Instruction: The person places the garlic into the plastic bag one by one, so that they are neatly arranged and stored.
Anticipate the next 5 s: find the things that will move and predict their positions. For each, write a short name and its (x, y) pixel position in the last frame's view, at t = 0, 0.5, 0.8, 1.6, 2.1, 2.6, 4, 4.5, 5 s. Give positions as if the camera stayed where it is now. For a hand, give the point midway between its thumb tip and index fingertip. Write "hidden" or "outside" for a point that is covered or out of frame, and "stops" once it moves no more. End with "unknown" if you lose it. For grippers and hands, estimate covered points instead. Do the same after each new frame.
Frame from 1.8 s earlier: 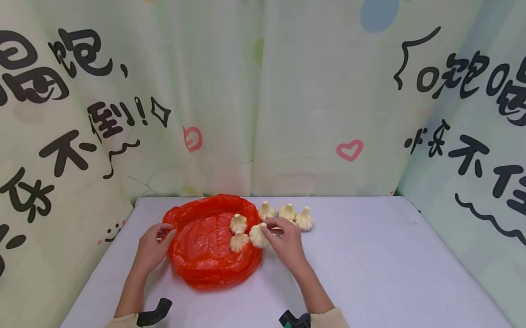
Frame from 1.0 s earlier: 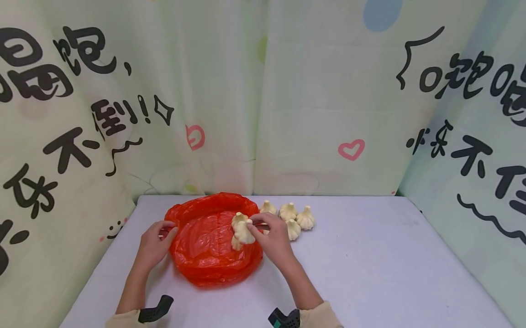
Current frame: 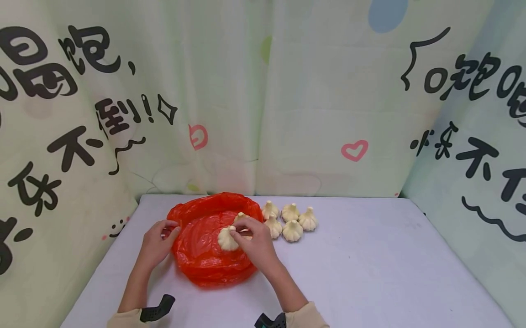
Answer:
white garlic bulb: (228, 239) (226, 243) (226, 246) stops
right hand: (238, 228) (234, 233) (234, 236) (232, 243) (233, 243) (237, 239) (283, 221) (293, 214) (301, 216)

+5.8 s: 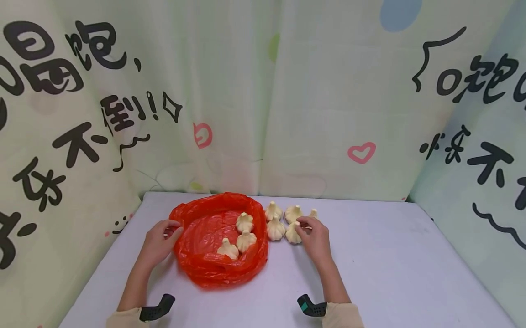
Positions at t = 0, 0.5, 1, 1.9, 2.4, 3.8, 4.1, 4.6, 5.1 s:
white garlic bulb: (293, 233) (294, 233) (294, 232) (288, 233) (283, 233) (264, 230) (259, 228) (248, 227) (240, 226)
right hand: (302, 222) (303, 221) (304, 220) (298, 220) (293, 220) (273, 215) (268, 214) (258, 214) (249, 213)

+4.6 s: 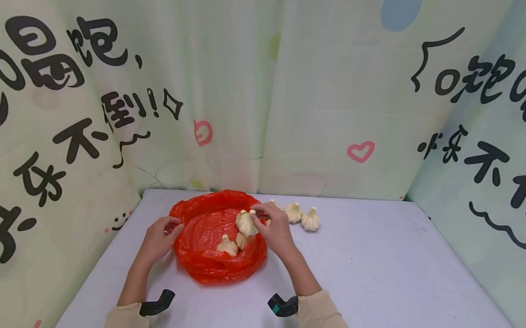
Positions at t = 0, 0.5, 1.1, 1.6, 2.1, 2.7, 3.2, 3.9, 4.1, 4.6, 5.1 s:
white garlic bulb: (248, 224) (240, 223) (230, 221) (222, 223) (215, 224) (210, 229) (207, 235) (205, 242) stops
right hand: (257, 211) (248, 210) (239, 210) (231, 212) (224, 213) (217, 217) (214, 224) (212, 231) stops

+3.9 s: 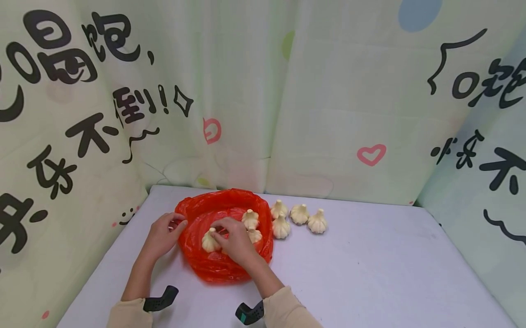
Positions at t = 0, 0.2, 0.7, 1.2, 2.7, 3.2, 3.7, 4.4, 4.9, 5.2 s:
right hand: (218, 229) (218, 231) (218, 234) (219, 233) (246, 219) (258, 214) (271, 210) (285, 208) (288, 210) (288, 212)

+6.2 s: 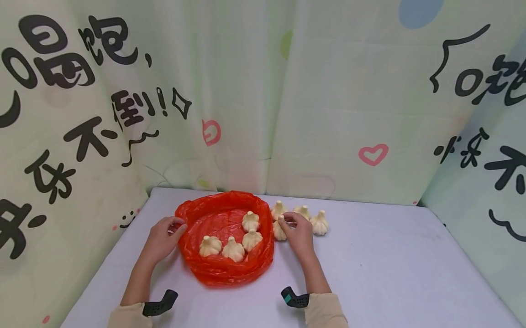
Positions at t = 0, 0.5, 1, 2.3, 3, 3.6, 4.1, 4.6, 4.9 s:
white garlic bulb: (280, 230) (280, 229) (279, 226) (267, 211) (261, 206) (254, 203) (248, 201) (244, 199) (241, 200)
right hand: (286, 217) (288, 216) (287, 213) (274, 200) (268, 195) (260, 192) (256, 191) (252, 190) (249, 190)

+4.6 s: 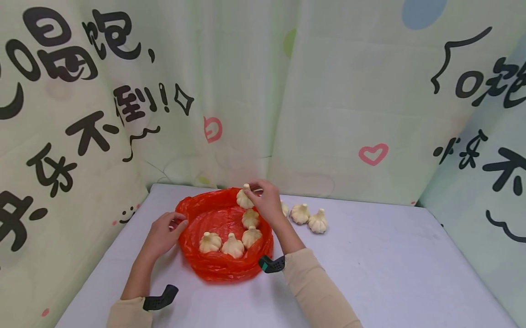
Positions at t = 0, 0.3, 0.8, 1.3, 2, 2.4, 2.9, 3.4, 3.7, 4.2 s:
white garlic bulb: (245, 197) (242, 197) (240, 198) (238, 202) (236, 206) stops
right hand: (252, 188) (250, 187) (248, 189) (246, 192) (244, 196) (243, 198) (244, 200) (246, 199) (250, 197) (257, 196)

